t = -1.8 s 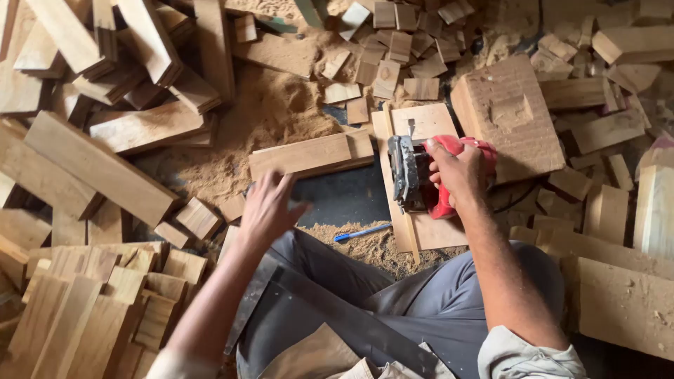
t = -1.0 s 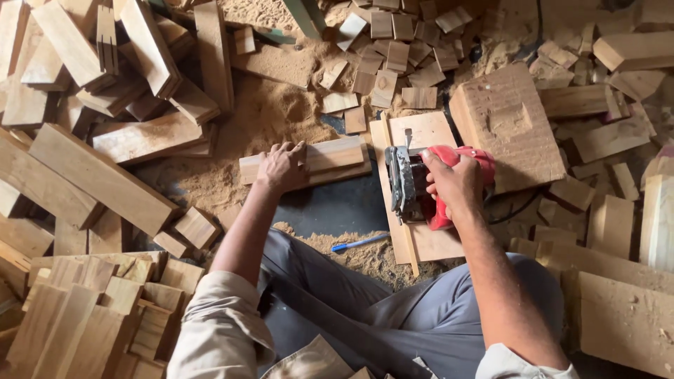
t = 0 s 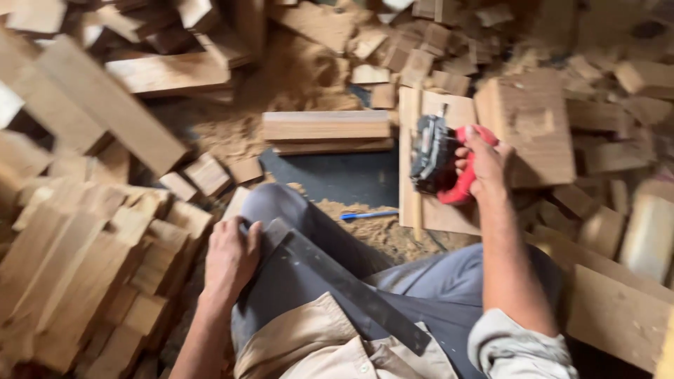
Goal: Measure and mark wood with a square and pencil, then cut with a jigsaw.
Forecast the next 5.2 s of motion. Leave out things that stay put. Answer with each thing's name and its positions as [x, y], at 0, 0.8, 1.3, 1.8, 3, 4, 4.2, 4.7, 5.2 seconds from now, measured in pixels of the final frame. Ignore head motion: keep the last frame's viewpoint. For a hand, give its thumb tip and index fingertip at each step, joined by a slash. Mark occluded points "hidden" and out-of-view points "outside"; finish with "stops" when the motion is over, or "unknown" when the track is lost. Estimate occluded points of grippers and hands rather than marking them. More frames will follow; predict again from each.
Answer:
red power saw with wooden base: [447, 158] [535, 138] [543, 138] [508, 106] stops
metal try square: [329, 268] [317, 274] [330, 266] [351, 144] [333, 143] [334, 140] [335, 139] [342, 138] [382, 114]
blue pen: [369, 215] [369, 215] [369, 215] [369, 215] [394, 126] [365, 141] [368, 140] [387, 165] [406, 155]
slotted wooden plank: [326, 125] [326, 125] [326, 125] [326, 125] [301, 117] stops
left hand: [259, 226]/[243, 220] [252, 241]/[233, 237] [268, 260]/[245, 247] [320, 119]/[317, 95] [314, 108]/[311, 87] [313, 107]/[310, 88] [316, 110]/[311, 89] [311, 105]/[314, 82] [318, 131]/[309, 97]
right hand: [470, 130]/[469, 132] [553, 125]/[567, 112] [574, 116]/[577, 113] unknown

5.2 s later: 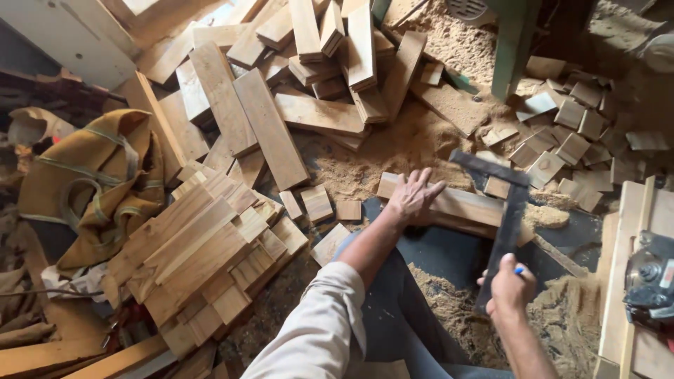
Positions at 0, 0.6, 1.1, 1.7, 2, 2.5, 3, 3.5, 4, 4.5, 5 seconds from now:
metal try square: [510, 223] [541, 229] [469, 231] [467, 243] [477, 243] [470, 288] [414, 299] [412, 293] [412, 295] [409, 293] [408, 290]
blue pen: [521, 273] [530, 288] [466, 291] [507, 220] [519, 222] [568, 288] [462, 273] [461, 264] [476, 270] [441, 322] [446, 323]
slotted wooden plank: [442, 201] [443, 204] [451, 209] [445, 215] [450, 215] [418, 269] [365, 295] stops
left hand: [438, 213]/[442, 180] [438, 223]/[434, 191] [463, 198]/[448, 176] [464, 210]/[449, 181] [448, 242]/[465, 179] [410, 287]/[442, 254] [372, 315]/[380, 276] [376, 314]/[377, 276] stops
right hand: [508, 253]/[495, 265] [523, 265]/[512, 268] [468, 271]/[464, 290] [497, 241]/[502, 203] [521, 241]/[513, 215] [513, 297]/[524, 259] [455, 296]/[420, 260] [442, 288]/[414, 255] [432, 303]/[422, 260] [426, 317]/[420, 285] [431, 316]/[418, 286]

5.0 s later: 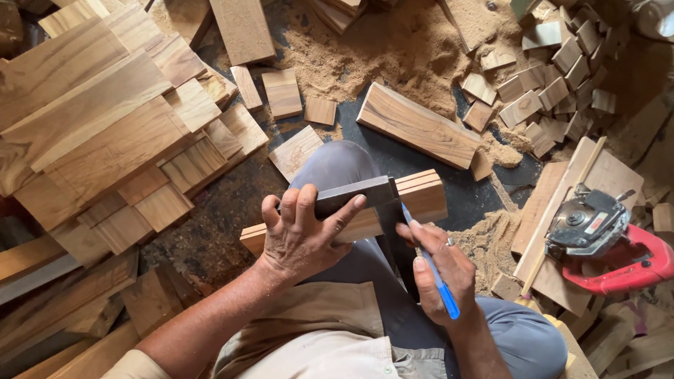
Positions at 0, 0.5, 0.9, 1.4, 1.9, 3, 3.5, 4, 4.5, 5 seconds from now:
red power saw with wooden base: [600, 235] [600, 235] [600, 235] [600, 235] [600, 235] [600, 235] [614, 286] [590, 283] [510, 238] [500, 225]
metal try square: [392, 219] [390, 218] [392, 220] [419, 194] [483, 240] [451, 183] [443, 188] [434, 192] [435, 190] [434, 187]
blue pen: [431, 262] [427, 254] [442, 295] [451, 272] [476, 264] [421, 215] [444, 253] stops
slotted wooden plank: [343, 215] [343, 214] [342, 213] [333, 214] [370, 184] [436, 152] [429, 152] [420, 157] [420, 154] [417, 151]
left hand: [343, 238]/[361, 197] [343, 237]/[361, 196] [340, 237]/[357, 193] [340, 244]/[346, 181] [370, 214]/[397, 163] [461, 147]/[462, 122] [455, 143]/[443, 125] [454, 144]/[433, 125] [453, 140]/[429, 125] [452, 136]/[429, 125]
right hand: [422, 256]/[417, 222] [421, 248]/[412, 214] [431, 282]/[423, 255] [430, 245]/[419, 251] [473, 253]/[465, 253] [427, 204]/[436, 218] [655, 301]/outside [617, 290]/[625, 286] [523, 246]/[524, 243] [506, 238]/[504, 238]

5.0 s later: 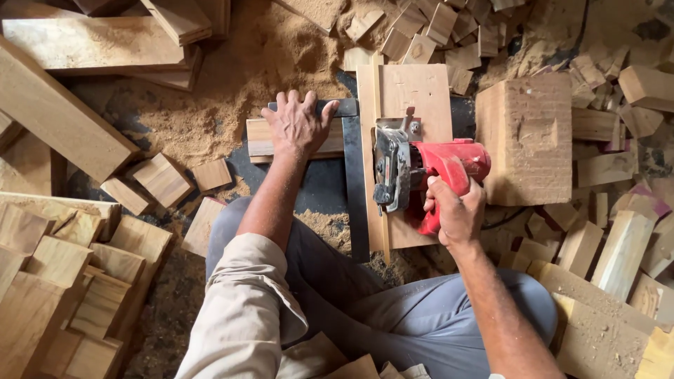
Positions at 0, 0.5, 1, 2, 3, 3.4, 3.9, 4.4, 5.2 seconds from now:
red power saw with wooden base: [419, 172] [416, 165] [416, 163] [415, 159] [412, 142] [409, 130] [407, 95] [545, 160] [545, 150]
metal try square: [354, 160] [345, 157] [338, 153] [338, 152] [326, 150] [321, 147] [316, 148] [367, 154] [383, 177]
slotted wooden plank: [316, 137] [314, 136] [316, 134] [316, 137] [317, 136] [316, 136] [315, 133] [317, 135] [308, 123]
left hand: [336, 105]/[313, 105] [336, 103]/[310, 103] [335, 102]/[310, 102] [333, 104]/[309, 104] [332, 103]/[309, 105] [330, 102]/[307, 105] [328, 99]/[305, 101] [335, 103]/[312, 102] [336, 108]/[295, 81]
right hand: [433, 179]/[434, 179] [431, 175]/[432, 176] [434, 172]/[434, 172] [432, 168]/[432, 169] [431, 147]/[430, 147] [428, 133]/[428, 132] [427, 89]/[427, 84] [569, 156]/[575, 145] [575, 139]/[584, 127]

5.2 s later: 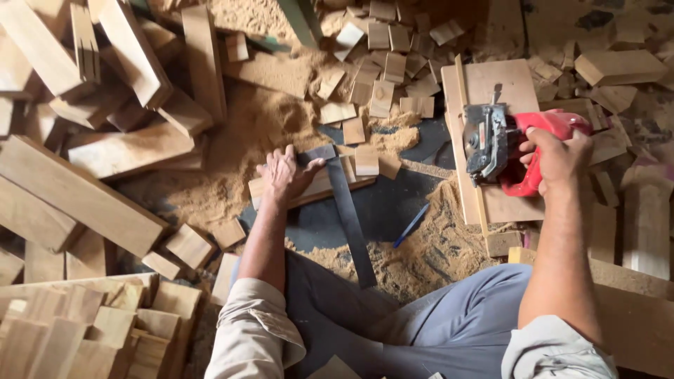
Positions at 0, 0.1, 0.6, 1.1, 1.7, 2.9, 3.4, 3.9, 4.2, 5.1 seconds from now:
red power saw with wooden base: [512, 145] [513, 149] [518, 149] [521, 147] [519, 147] [527, 146] [527, 144] [516, 152] [519, 148] [495, 163]
metal try square: [344, 200] [355, 190] [305, 125] [321, 136] [321, 136] [313, 137] [272, 128] [243, 104] [334, 204] [321, 215]
slotted wooden plank: [314, 178] [316, 181] [323, 180] [318, 182] [303, 180] [305, 186] [305, 186] [305, 186] [305, 186] [306, 194]
left hand: [326, 160]/[291, 149] [324, 156]/[292, 154] [271, 148]/[252, 159] [380, 166]/[381, 133] [325, 192]/[300, 161] [288, 144]/[264, 149] [235, 147]/[219, 149] [221, 132]/[203, 133] [312, 186]/[302, 153] [319, 162]/[299, 165]
right hand: [534, 128]/[541, 116] [534, 131]/[541, 119] [539, 133]/[542, 127] [542, 130]/[547, 122] [534, 128]/[541, 120] [549, 130]/[553, 123] [552, 140]/[547, 142] [542, 137]/[548, 125] [542, 132]/[547, 123] [513, 149]/[525, 135]

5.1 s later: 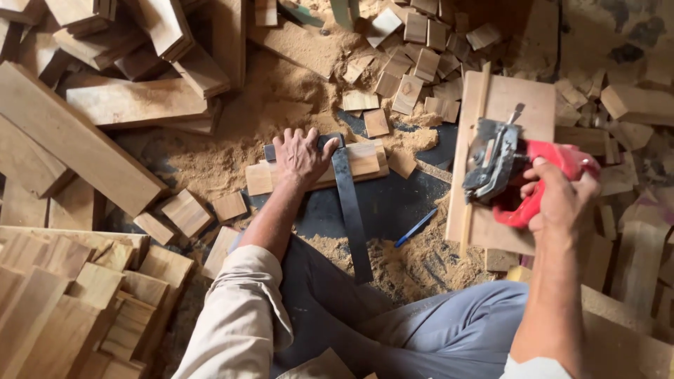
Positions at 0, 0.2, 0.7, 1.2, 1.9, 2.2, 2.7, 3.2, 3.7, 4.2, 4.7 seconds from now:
red power saw with wooden base: [516, 168] [466, 170] [406, 193] [402, 187] [401, 183] [400, 182] [400, 180] [400, 178] [399, 174] [395, 165] [392, 157]
metal try square: [348, 192] [340, 188] [332, 184] [328, 180] [326, 179] [326, 178] [328, 175] [328, 175] [325, 175] [322, 176] [319, 175]
left hand: [337, 138]/[314, 137] [333, 135]/[313, 138] [329, 133]/[313, 142] [326, 131]/[313, 142] stops
right hand: [538, 158]/[552, 146] [489, 170]/[494, 162] [420, 196]/[422, 194] [419, 192]/[419, 192] [418, 188]/[418, 186] [418, 187]/[418, 186] [417, 185]/[418, 183] [417, 182]/[417, 181] [415, 178]/[417, 177] [412, 168]/[414, 170] [409, 158]/[410, 160]

